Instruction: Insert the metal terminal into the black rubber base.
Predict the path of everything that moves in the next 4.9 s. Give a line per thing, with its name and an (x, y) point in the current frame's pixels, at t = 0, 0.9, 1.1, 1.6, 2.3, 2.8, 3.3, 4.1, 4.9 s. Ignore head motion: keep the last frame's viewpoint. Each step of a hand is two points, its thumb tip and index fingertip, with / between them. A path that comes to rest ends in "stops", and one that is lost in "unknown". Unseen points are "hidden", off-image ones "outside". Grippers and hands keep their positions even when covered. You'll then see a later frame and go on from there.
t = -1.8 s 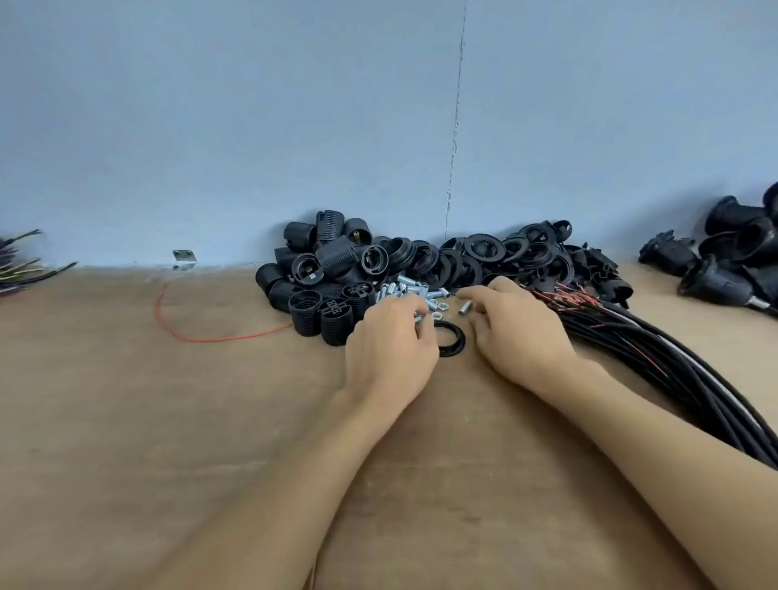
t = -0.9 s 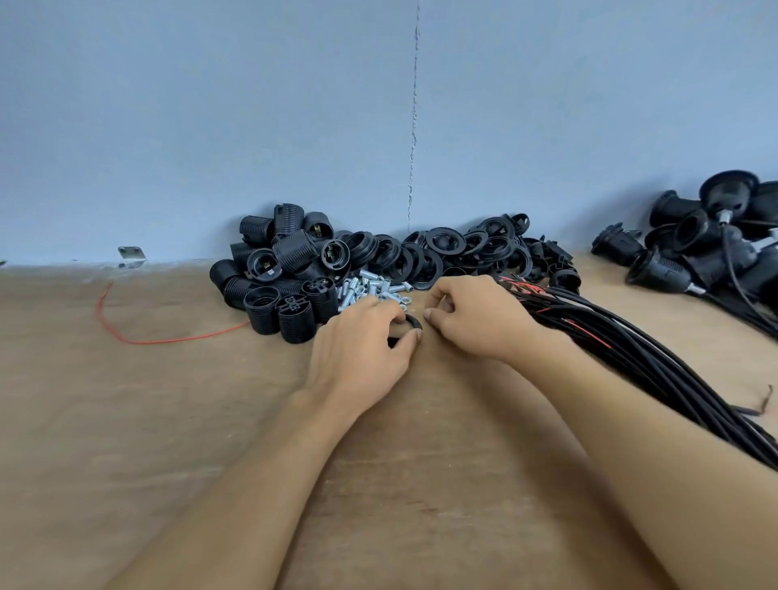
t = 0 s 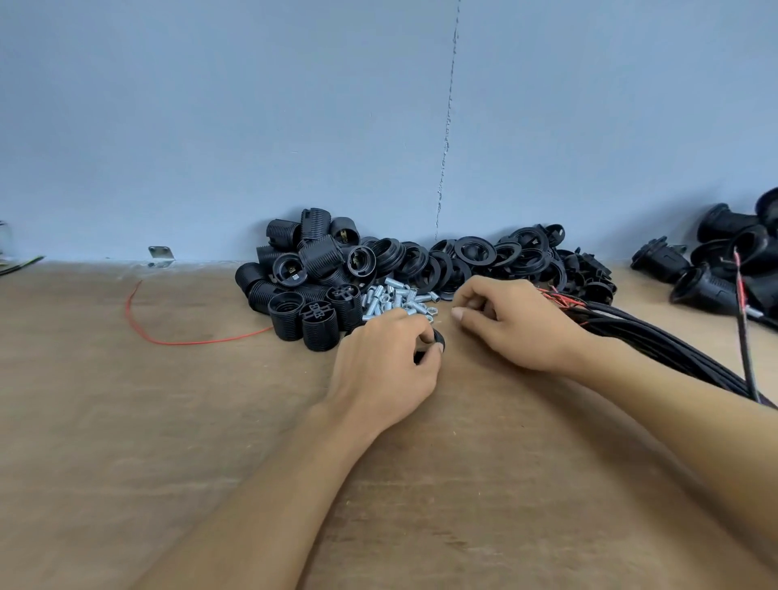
threaded metal tube terminal: hidden (448, 329) (468, 334) (470, 320) (470, 313) (454, 323) (459, 324) (456, 328) (452, 326)
small metal nut: hidden hidden hidden hidden (439, 315) (447, 319) stops
left hand: (439, 339)/(431, 342) (436, 342)/(433, 340) (437, 342)/(434, 342) (436, 332)/(442, 344) (435, 317)/(437, 315) (447, 327)/(454, 313) (445, 323)/(445, 309) (453, 334)/(464, 317) (448, 334)/(455, 315)
right hand: (455, 311)/(454, 310) (443, 323)/(447, 322) (448, 336)/(453, 334) (458, 323)/(455, 319) (464, 328)/(457, 293) (458, 331)/(454, 319) (460, 332)/(454, 318) (467, 315)/(467, 337) (462, 322)/(457, 335)

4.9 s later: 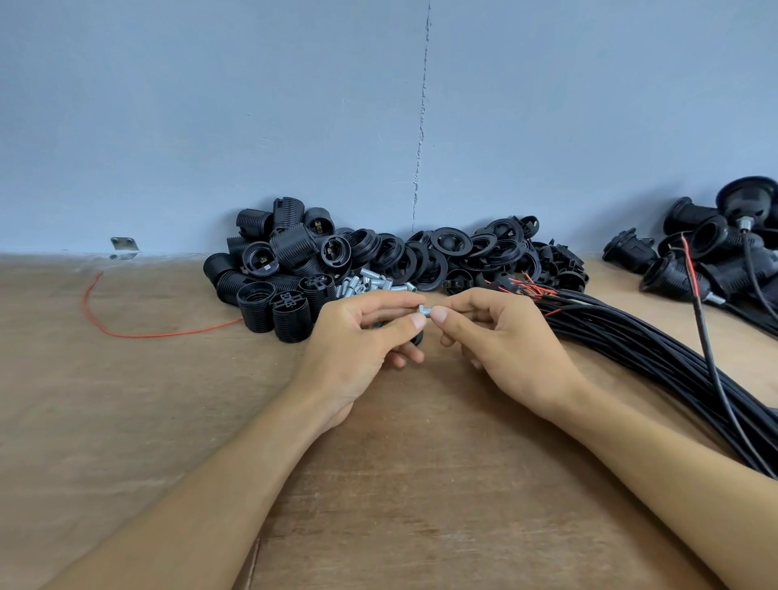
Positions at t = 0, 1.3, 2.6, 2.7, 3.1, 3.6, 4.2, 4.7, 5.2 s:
right hand: (436, 307)/(432, 321) (444, 290)/(433, 318) (437, 306)/(435, 318) (435, 313)/(436, 325) (438, 309)/(438, 337) (445, 300)/(442, 339) (441, 303)/(437, 331) (437, 306)/(433, 326) (440, 308)/(439, 315)

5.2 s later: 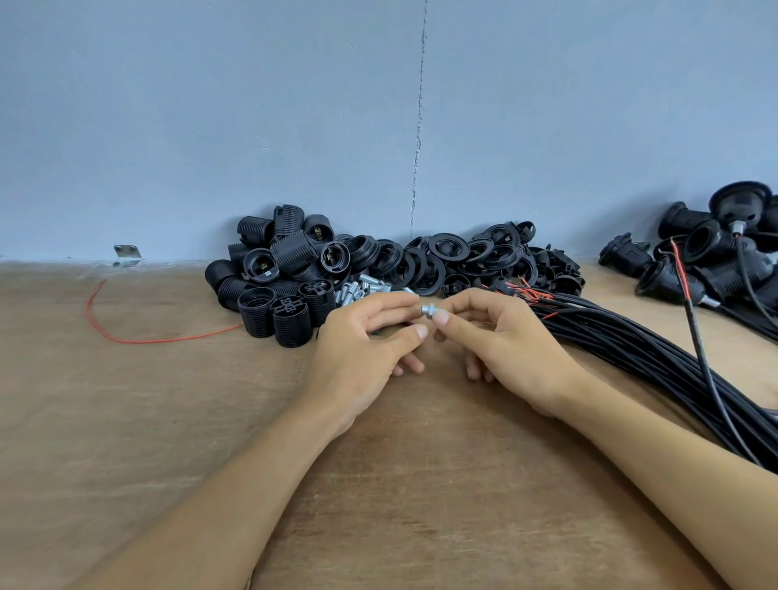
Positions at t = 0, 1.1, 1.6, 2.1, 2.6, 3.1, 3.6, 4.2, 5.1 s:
threaded metal tube terminal: (429, 310) (432, 316) (434, 332) (479, 267) (463, 284) (420, 249) (423, 285) (423, 305) (430, 308)
small metal nut: (429, 310) (431, 316) (432, 333) (479, 266) (462, 284) (420, 249) (423, 285) (418, 306) (424, 308)
black domed base cap: hidden hidden hidden hidden hidden (419, 268) (421, 308) (402, 314) (407, 312)
left hand: (421, 325)/(422, 296) (412, 326)/(419, 322) (413, 328)/(419, 321) (415, 328)/(421, 325) (415, 327)/(423, 326) (416, 316)/(409, 296) (443, 324)/(430, 289) (420, 336)/(409, 299) (408, 312)/(411, 287)
right hand: (437, 312)/(437, 319) (438, 314)/(441, 320) (432, 328)/(436, 329) (485, 264)/(483, 260) (465, 276)/(465, 272) (429, 251)/(427, 252) (431, 289)/(422, 298) (429, 305)/(425, 303) (433, 312)/(430, 312)

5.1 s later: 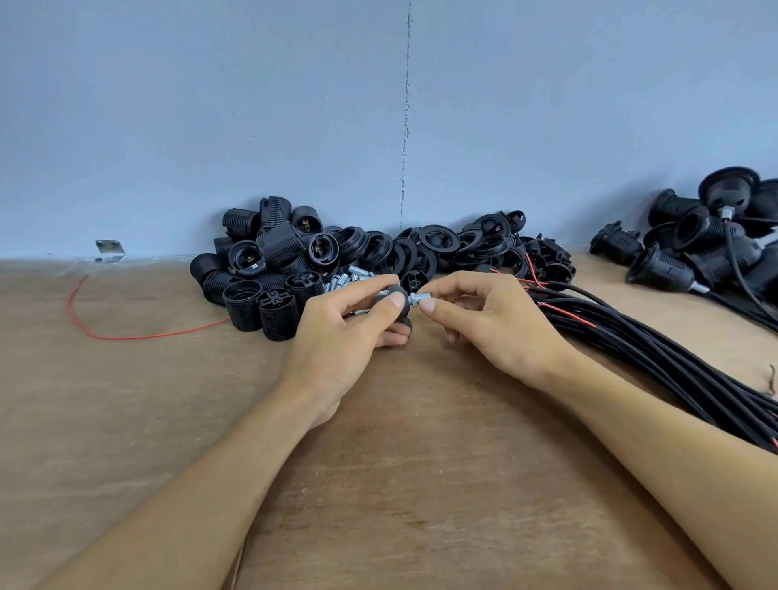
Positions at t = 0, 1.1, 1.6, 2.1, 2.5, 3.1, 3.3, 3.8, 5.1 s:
threaded metal tube terminal: (419, 298) (429, 305) (422, 302) (422, 305) (424, 301) (426, 311) (431, 314) (426, 308) (435, 307)
small metal nut: (413, 298) (422, 305) (417, 302) (417, 305) (419, 302) (424, 311) (429, 314) (423, 308) hidden
black domed base cap: (396, 303) (409, 305) (402, 302) (405, 306) (403, 305) (414, 314) stops
left hand: (398, 302)/(400, 277) (410, 319)/(408, 284) (406, 319)/(406, 290) (411, 325)/(406, 288) (408, 325)/(406, 290) (418, 331)/(412, 296) (413, 343)/(416, 302) (413, 330)/(412, 292) (425, 332)/(428, 285)
right hand: (423, 302)/(420, 302) (436, 269)/(438, 318) (427, 287)/(435, 312) (426, 292)/(436, 323) (428, 292)/(436, 320) (427, 293)/(451, 329) (430, 286)/(465, 329) (424, 290)/(455, 331) (431, 288)/(456, 321)

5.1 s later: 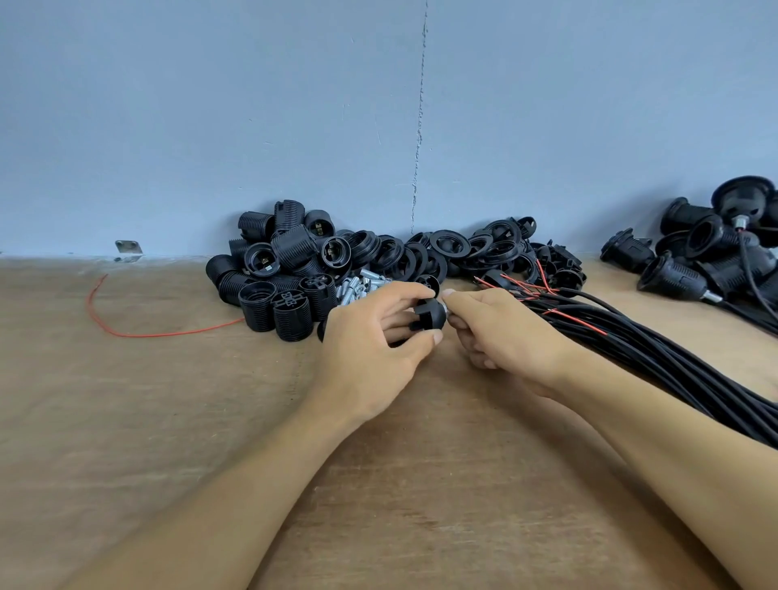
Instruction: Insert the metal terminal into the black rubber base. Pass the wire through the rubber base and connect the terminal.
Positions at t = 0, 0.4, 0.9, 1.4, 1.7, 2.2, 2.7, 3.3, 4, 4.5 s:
threaded metal tube terminal: (446, 311) hidden hidden hidden hidden (436, 317) hidden hidden (432, 318) (432, 318)
black domed base cap: (429, 315) (447, 297) (434, 307) (435, 301) (440, 297) (447, 310) hidden hidden (437, 305) (437, 305)
black threaded socket body: (319, 294) (319, 294) (319, 294) hidden hidden hidden (463, 332) (425, 318) (401, 309) (403, 318)
short black two-core cable: hidden hidden hidden hidden hidden hidden hidden (504, 349) (529, 398) (469, 269)
left hand: (436, 336)/(440, 289) (439, 346)/(446, 277) (375, 309)/(369, 279) (323, 309)/(331, 283) (325, 309)/(331, 273) (355, 298)/(359, 254) (463, 347)/(472, 300) (443, 335)/(429, 295) (418, 313)/(392, 286) (420, 328)/(419, 303)
right hand: (442, 292)/(466, 325) (463, 284)/(458, 294) (448, 306)/(428, 291) (450, 309)/(423, 295) (449, 306)/(428, 299) (439, 315)/(429, 301) (582, 329)/(585, 312) (432, 237)/(440, 255) (504, 410)/(513, 395) (455, 252)/(454, 268)

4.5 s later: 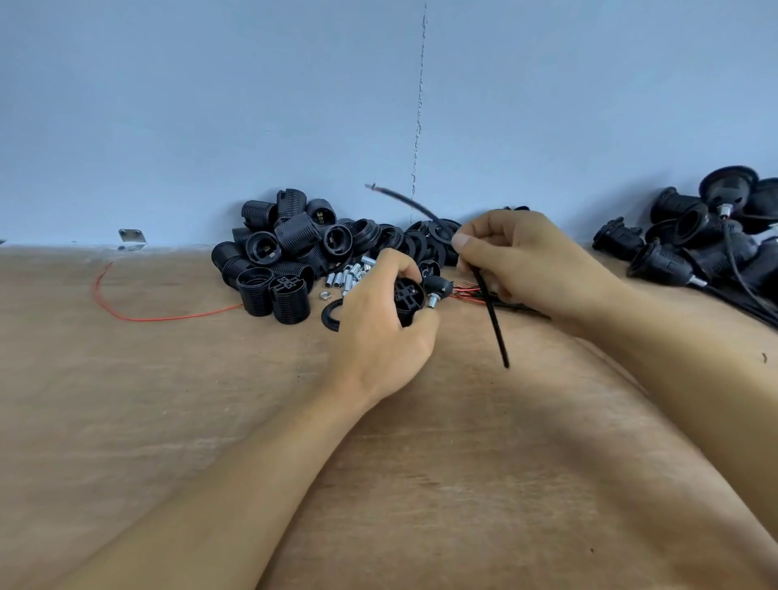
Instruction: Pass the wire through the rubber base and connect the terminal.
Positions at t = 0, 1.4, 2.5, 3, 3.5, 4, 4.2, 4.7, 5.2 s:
threaded metal tube terminal: (433, 300) (416, 296) (418, 314) (419, 314) (416, 314) (426, 322) (445, 328) hidden hidden
black domed base cap: (438, 287) (419, 275) (437, 301) (437, 301) (432, 299) (448, 311) (461, 311) (474, 282) (420, 261)
black threaded socket body: (406, 299) (399, 308) (402, 316) (402, 316) (400, 317) (415, 324) (424, 328) (436, 317) (415, 333)
short black two-core cable: (468, 253) (473, 260) (558, 200) (558, 201) (555, 204) (554, 203) (518, 216) (471, 217) (397, 240)
left hand: (421, 310)/(420, 285) (443, 286)/(436, 283) (450, 321)/(463, 290) (451, 318)/(458, 288) (443, 315)/(447, 285) (452, 323)/(464, 292) (482, 327)/(478, 296) (488, 298)/(486, 254) (438, 260)/(436, 251)
right hand: (455, 237)/(453, 252) (421, 277)/(432, 289) (551, 183)/(530, 211) (549, 188)/(529, 214) (543, 195)/(524, 222) (539, 190)/(526, 221) (496, 201)/(496, 229) (464, 222)/(435, 232) (437, 271)/(430, 247)

